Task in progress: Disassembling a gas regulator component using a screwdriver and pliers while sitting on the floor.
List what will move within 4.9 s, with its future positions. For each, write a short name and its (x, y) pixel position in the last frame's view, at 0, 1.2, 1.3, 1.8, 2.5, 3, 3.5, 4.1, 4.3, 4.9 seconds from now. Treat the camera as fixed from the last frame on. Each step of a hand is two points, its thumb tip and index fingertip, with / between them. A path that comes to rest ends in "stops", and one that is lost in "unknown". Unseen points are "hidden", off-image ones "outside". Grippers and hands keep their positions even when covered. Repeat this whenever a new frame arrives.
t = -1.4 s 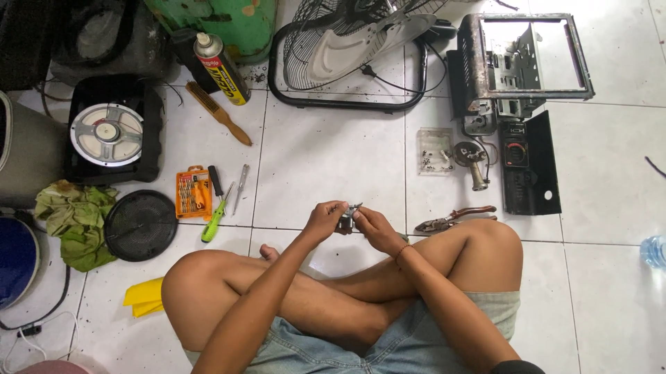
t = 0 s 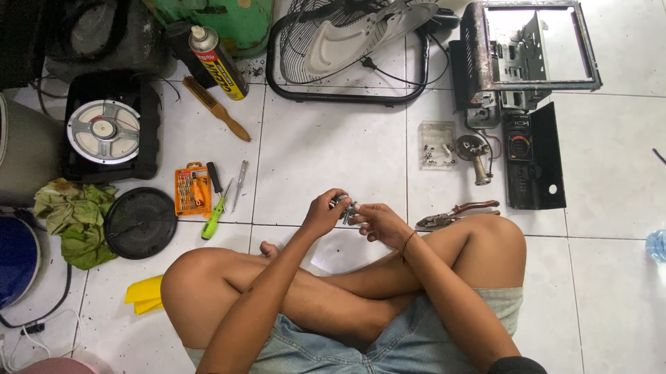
small metal gas regulator: (346, 209) (334, 207) (334, 207) (332, 209) (327, 192) (339, 181) (329, 187) (349, 203) (349, 201) (351, 197)
thin silver metal tool: (240, 184) (240, 184) (240, 184) (240, 184) (240, 184) (260, 186) (266, 192) stops
left hand: (347, 201)/(347, 197) (331, 189)/(341, 193) (332, 189)/(342, 192) (336, 204)/(336, 198) (317, 176)/(323, 179) (341, 172)/(343, 167) (334, 181)/(335, 175) (353, 214)/(347, 190) (349, 211)/(346, 186) (346, 206)/(355, 185)
right hand: (355, 206)/(355, 214) (369, 207)/(370, 202) (371, 210)/(372, 206) (375, 228)/(378, 220) (307, 201)/(304, 195) (263, 201)/(256, 192) (332, 223)/(330, 220) (365, 200)/(352, 204) (357, 205)/(350, 203) (358, 203)/(355, 198)

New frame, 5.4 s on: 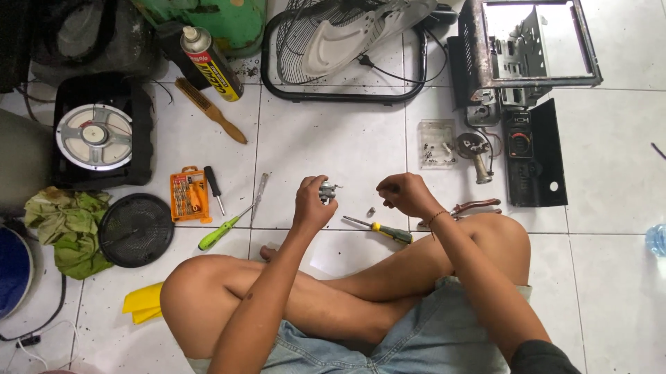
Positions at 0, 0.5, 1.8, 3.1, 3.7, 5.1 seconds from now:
left hand: (330, 202)/(325, 180) (330, 208)/(328, 186) (332, 211)/(332, 191) (336, 205)/(333, 185) (335, 203)/(332, 188) (338, 200)/(340, 178)
right hand: (383, 195)/(379, 190) (377, 211)/(371, 207) (438, 136)/(441, 136) (463, 149)/(457, 141) (449, 162)/(452, 140) (438, 154)/(436, 140)

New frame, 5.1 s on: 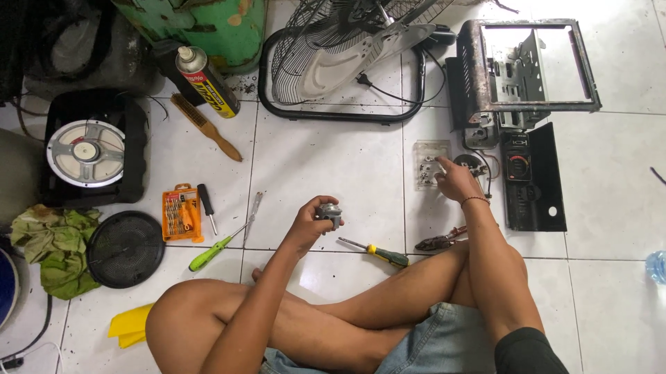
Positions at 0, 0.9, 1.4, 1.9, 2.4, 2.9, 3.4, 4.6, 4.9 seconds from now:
small metal gas regulator: (329, 214) (318, 208) (311, 215) (321, 213) (325, 222) (336, 223) (337, 228) (286, 193) (330, 230)
yellow and dark green screwdriver: (375, 250) (369, 254) (367, 254) (376, 261) (368, 306) stops
red-handled pliers: (447, 239) (447, 239) (447, 239) (447, 239) (447, 239) (447, 239) (447, 239) (433, 228) (418, 226)
left hand: (332, 227)/(335, 203) (310, 191)/(314, 203) (297, 191)/(309, 208) (327, 205)/(323, 207) (331, 216)/(323, 208) (345, 236)/(340, 213) (347, 237)/(341, 222) (273, 185)/(286, 186) (332, 227)/(336, 212)
right hand: (436, 178)/(434, 163) (378, 259)/(384, 248) (374, 240)/(377, 237) (368, 238)/(370, 238) (413, 232)/(414, 220) (354, 233)/(350, 247) (353, 244)/(358, 255) (442, 234)/(452, 225) (424, 231)/(432, 226)

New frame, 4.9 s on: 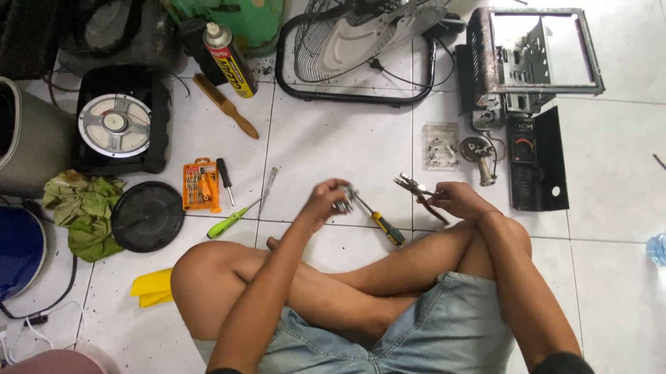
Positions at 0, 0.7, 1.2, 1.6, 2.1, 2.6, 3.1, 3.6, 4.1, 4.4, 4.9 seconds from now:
red-handled pliers: (425, 195) (365, 224) (368, 230) (371, 229) (371, 238) (434, 201) (436, 217) stops
left hand: (345, 196)/(348, 183) (337, 191)/(347, 182) (337, 190)/(348, 178) (341, 180)/(353, 186) (314, 166)/(331, 180) (343, 203)/(338, 183) (352, 219)/(358, 196) (350, 224)/(358, 201) stops
right hand: (430, 203)/(438, 200) (383, 263)/(382, 251) (384, 260)/(384, 240) (375, 247)/(364, 238) (387, 243)/(378, 245) (431, 206)/(436, 200) (378, 204)/(374, 209) (365, 205)/(362, 213) (364, 212)/(362, 207) (367, 214)/(362, 208) (359, 216)/(361, 207)

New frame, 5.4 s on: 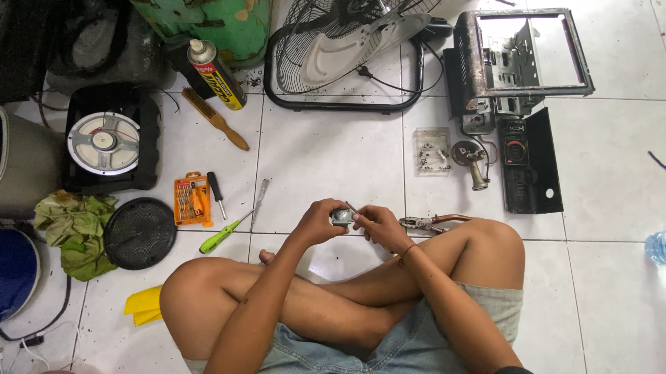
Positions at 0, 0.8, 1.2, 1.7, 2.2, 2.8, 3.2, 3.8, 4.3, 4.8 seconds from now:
small metal valve pin: (355, 217) (356, 220) (356, 218) (432, 153) (444, 145) (451, 178) (455, 179) (449, 151) (450, 153) (455, 167)
right hand: (356, 217)/(355, 218) (356, 226)/(354, 217) (359, 224)/(358, 218) (435, 152)/(432, 150) (448, 147)/(445, 145) (458, 180)/(460, 176) (458, 181)/(464, 184) (453, 157)/(455, 159) (455, 158)/(458, 161) (461, 167)/(462, 172)

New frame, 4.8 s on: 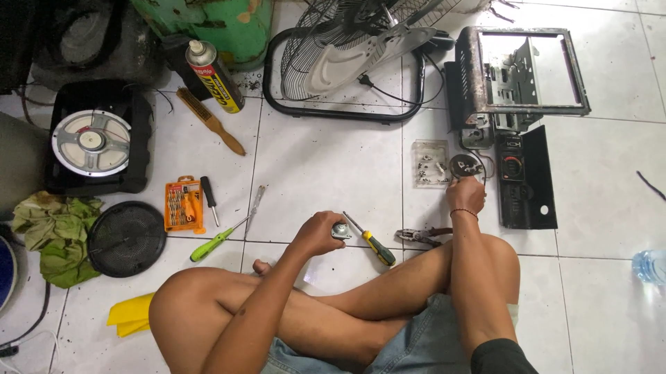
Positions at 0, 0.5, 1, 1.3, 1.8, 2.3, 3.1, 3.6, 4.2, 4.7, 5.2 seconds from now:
small metal gas regulator: (340, 231) (335, 224) (327, 207) (320, 206) (331, 216) (318, 210) (320, 216) (322, 220) (324, 233) (327, 230) (330, 228)
yellow and dark green screwdriver: (369, 238) (369, 238) (369, 218) (369, 217) (362, 216) (357, 227) (359, 233) (367, 240) (370, 244) (370, 245) (372, 235)
left hand: (340, 248)/(344, 226) (344, 239)/(340, 214) (332, 216)/(329, 197) (316, 206)/(316, 195) (327, 205)/(333, 208) (310, 189)/(322, 202) (320, 196)/(327, 207) (328, 205)/(328, 219) (326, 221)/(323, 237) (331, 214)/(328, 230) (339, 229)/(337, 229)
right hand: (458, 181)/(458, 186) (395, 242)/(394, 233) (373, 228)/(372, 236) (376, 224)/(369, 219) (369, 223)/(360, 215) (361, 237)/(358, 226) (366, 240)/(358, 231) (376, 243)/(367, 245) (372, 251)/(376, 248) (373, 239)/(379, 259) (377, 235)/(379, 246)

